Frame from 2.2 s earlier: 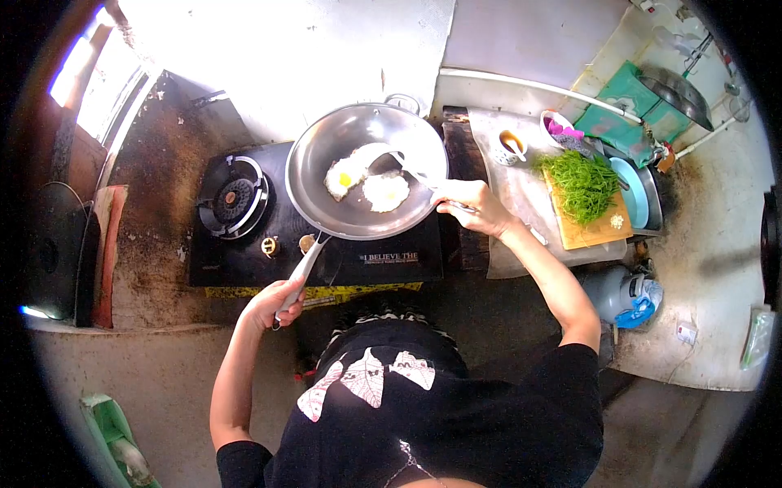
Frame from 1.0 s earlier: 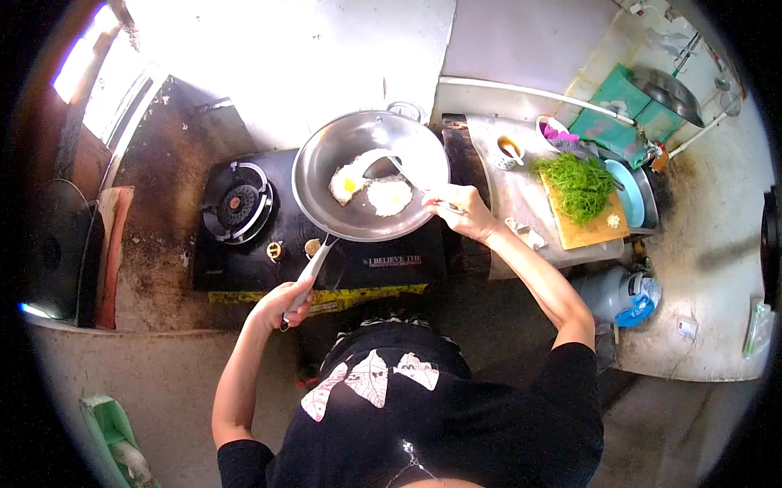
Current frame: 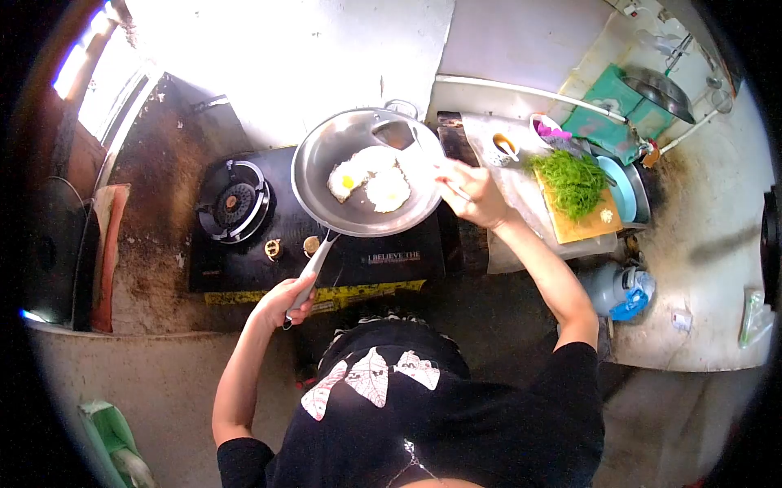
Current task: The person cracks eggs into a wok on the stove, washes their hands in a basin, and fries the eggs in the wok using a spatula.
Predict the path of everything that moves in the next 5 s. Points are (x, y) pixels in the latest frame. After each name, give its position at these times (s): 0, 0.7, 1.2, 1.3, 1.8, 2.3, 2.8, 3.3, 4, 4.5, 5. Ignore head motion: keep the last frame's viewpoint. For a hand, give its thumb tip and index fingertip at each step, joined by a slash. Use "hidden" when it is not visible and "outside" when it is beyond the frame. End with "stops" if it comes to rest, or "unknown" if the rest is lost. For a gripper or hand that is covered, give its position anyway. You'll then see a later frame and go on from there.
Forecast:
steel wok: (369, 173) (359, 176) (354, 173) (354, 172) (355, 172) (357, 171) (364, 168) (369, 166) (363, 170) (349, 175) (350, 176)
metal spatula: (423, 150) (390, 162) (403, 175) (404, 180) (420, 180) (424, 150) (431, 133) (425, 122) (397, 170) (356, 192) (337, 183)
left hand: (311, 273)/(309, 297) (351, 283)/(351, 302) (362, 285)/(359, 300) (362, 284)/(359, 300) (362, 284)/(359, 301) (357, 284)/(353, 301) (352, 284)/(348, 301) (352, 285)/(348, 302) (353, 284)/(348, 302) (357, 284)/(355, 302) (358, 285)/(356, 300)
right hand: (441, 183)/(439, 176) (360, 116)/(380, 122) (401, 142)/(416, 150) (406, 150)/(423, 159) (433, 155)/(440, 166) (428, 110)/(435, 117) (436, 95)/(438, 101) (422, 86)/(424, 89) (382, 133)/(401, 133) (351, 168)/(364, 174) (324, 155)/(338, 161)

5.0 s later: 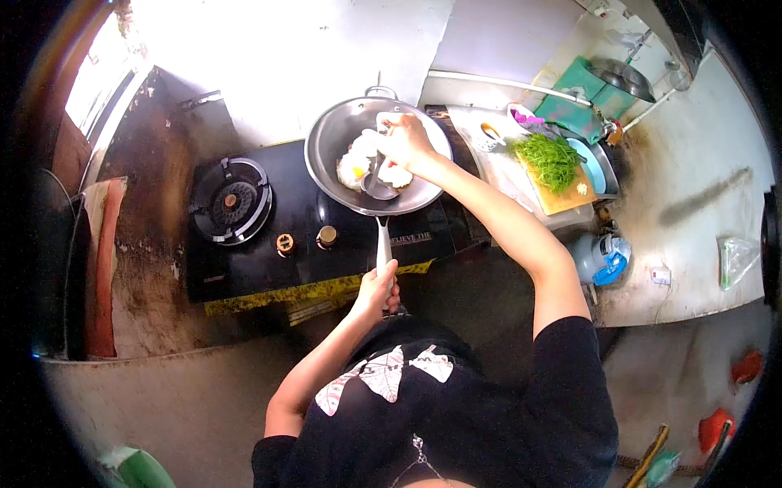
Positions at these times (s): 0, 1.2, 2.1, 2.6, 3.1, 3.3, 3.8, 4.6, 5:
metal spatula: (379, 160) (374, 147) (434, 170) (395, 149) (374, 142) (374, 147) (382, 166) (393, 158) (394, 153)
right hand: (367, 133)/(378, 140) (368, 112)/(375, 120) (478, 142)/(472, 152) (393, 95)/(401, 112) (375, 95)/(378, 109) (371, 111)/(375, 131) (388, 152)/(385, 158) (407, 139)/(402, 148) (403, 133)/(398, 145)

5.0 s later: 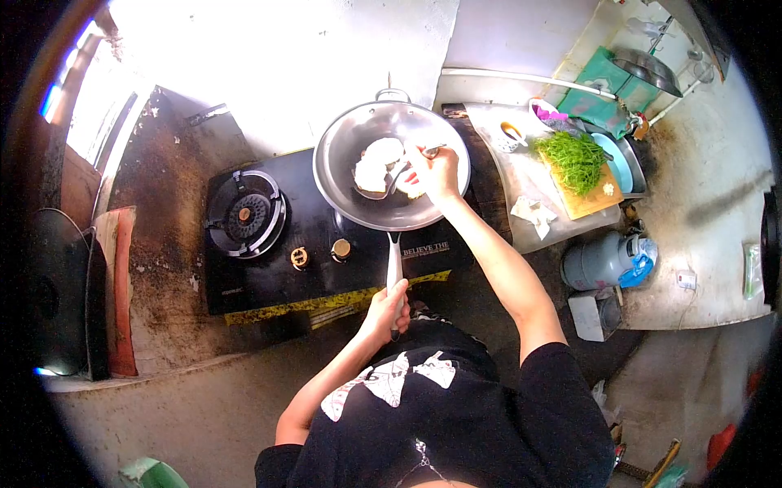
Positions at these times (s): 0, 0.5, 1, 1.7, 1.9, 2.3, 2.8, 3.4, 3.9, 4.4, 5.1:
metal spatula: (401, 168) (406, 167) (412, 169) (404, 167) (412, 166) (399, 138) (397, 159) (384, 159) (382, 154) (387, 161) (401, 122)
right hand: (410, 147)/(406, 160) (425, 148)/(422, 154) (433, 147)/(432, 155) (432, 114)/(428, 135) (451, 115)/(445, 132) (413, 152)/(408, 148) (415, 179)/(411, 174) (396, 175)/(387, 170) (396, 163)/(386, 156) (400, 166)/(390, 164) (412, 126)/(404, 120)

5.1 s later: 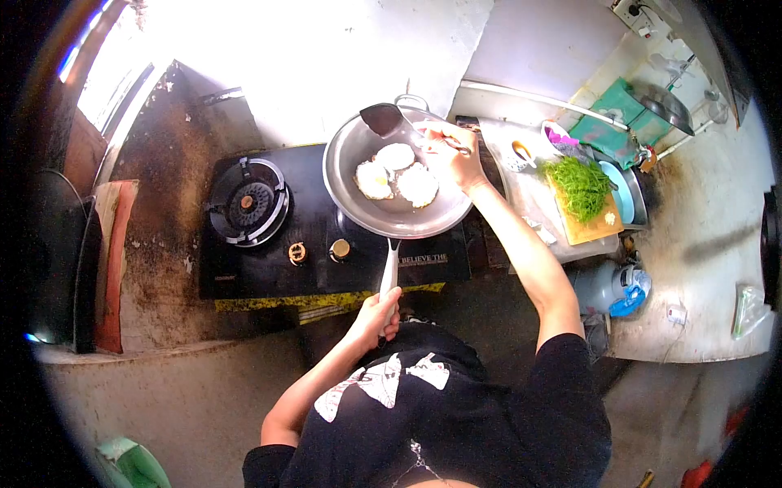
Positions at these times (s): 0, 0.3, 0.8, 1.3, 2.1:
metal spatula: (418, 131) (445, 137) (419, 171) (419, 180) (430, 176)
right hand: (429, 136)/(421, 129) (449, 133)/(451, 135) (417, 123)/(425, 138) (435, 152)/(434, 161) (450, 159)/(446, 159)

